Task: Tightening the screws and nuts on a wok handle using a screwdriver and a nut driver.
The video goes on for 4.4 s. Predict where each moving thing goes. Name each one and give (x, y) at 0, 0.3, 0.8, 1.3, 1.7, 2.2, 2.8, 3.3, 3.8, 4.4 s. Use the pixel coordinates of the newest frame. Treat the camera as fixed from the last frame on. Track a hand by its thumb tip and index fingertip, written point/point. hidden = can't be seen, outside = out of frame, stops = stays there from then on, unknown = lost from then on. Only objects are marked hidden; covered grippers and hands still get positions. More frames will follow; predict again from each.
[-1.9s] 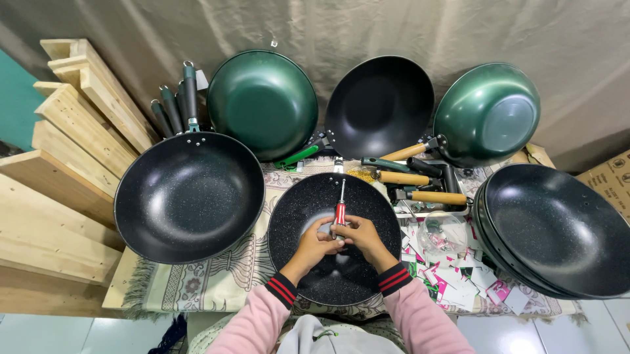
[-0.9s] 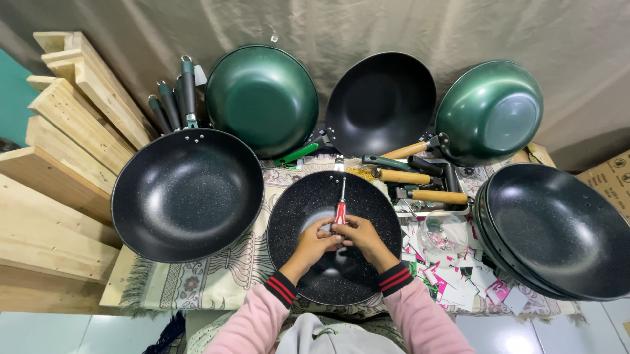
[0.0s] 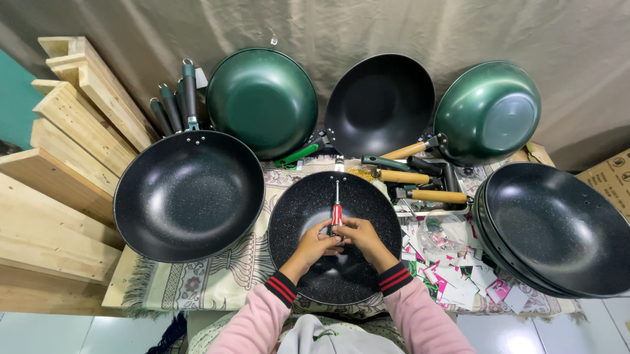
red and white screwdriver: (337, 212) (336, 212) (339, 212) (339, 212) (339, 212) (344, 210) (413, 190) (414, 204) (412, 205) (417, 204)
black speckled wok: (335, 238) (335, 238) (335, 238) (335, 238) (335, 238) (335, 238) (335, 238) (333, 237) (328, 244) (318, 251)
left hand: (341, 239)/(333, 221) (342, 241)/(332, 220) (342, 241)/(334, 219) (341, 240)/(334, 218) (340, 240)/(331, 216) (346, 241)/(335, 213) (396, 225)/(398, 197) (337, 196)/(335, 174) (333, 198)/(332, 172) (377, 204)/(367, 193)
right hand: (331, 228)/(334, 222) (328, 231)/(333, 222) (330, 229)/(331, 223) (331, 227)/(332, 221) (330, 228)/(333, 222) (334, 225)/(335, 220) (398, 198)/(409, 193) (386, 214)/(391, 204) (393, 220)/(395, 224) (384, 230)/(386, 232)

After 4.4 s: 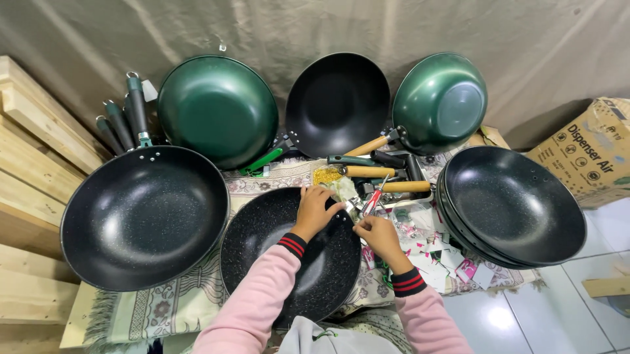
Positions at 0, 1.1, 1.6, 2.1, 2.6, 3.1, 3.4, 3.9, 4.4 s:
black handle grip: (388, 159) (388, 159) (388, 159) (388, 159) (386, 161) (371, 170) (365, 175) (342, 199) (364, 189)
left hand: (344, 203)/(334, 193) (357, 183)/(358, 160) (344, 177)/(342, 162) (351, 183)/(354, 172) (357, 191)/(358, 175) (354, 186)/(352, 172) (354, 190)/(349, 172) (341, 209)/(330, 193) (345, 214)/(339, 200)
right hand: (354, 227)/(356, 229) (355, 187)/(359, 171) (376, 173)/(388, 158) (380, 173)/(381, 172) (378, 179)/(375, 157) (372, 173)/(367, 163) (379, 158)/(385, 146) (358, 185)/(347, 185) (368, 183)/(378, 174)

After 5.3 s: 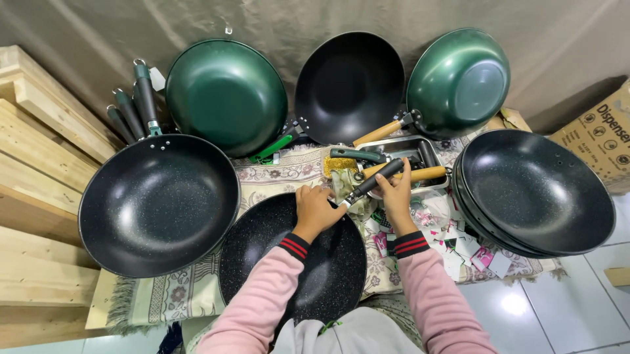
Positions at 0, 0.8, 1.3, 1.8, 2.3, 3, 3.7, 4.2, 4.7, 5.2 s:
black handle grip: (379, 177) (372, 179) (370, 180) (368, 181) (365, 178) (357, 173) (354, 168) (355, 169) (357, 173) (352, 175)
wooden handle: (378, 170) (378, 170) (378, 170) (378, 170) (378, 170) (383, 169) (389, 145) (380, 146) stops
dark green handle: (356, 154) (356, 154) (356, 154) (356, 154) (356, 154) (356, 154) (356, 154) (356, 154) (355, 153) (369, 142)
green end cap with long bolt: hidden hidden hidden hidden hidden hidden hidden hidden (387, 161) (394, 133)
left hand: (347, 206)/(332, 199) (356, 204)/(345, 197) (355, 205)/(346, 187) (355, 204)/(344, 199) (355, 203)/(342, 198) (355, 189)/(341, 191) (352, 186)/(340, 186) (352, 186)/(339, 186) (354, 190)/(340, 189) (349, 195)/(335, 195)
right hand: (378, 174)/(406, 160) (373, 176)/(396, 159) (367, 177)/(391, 163) (365, 177)/(391, 164) (357, 182)/(382, 161) (389, 171)/(388, 154) (390, 156)/(387, 140) (368, 171)/(375, 167) (372, 172)/(373, 166) (396, 141)/(395, 127)

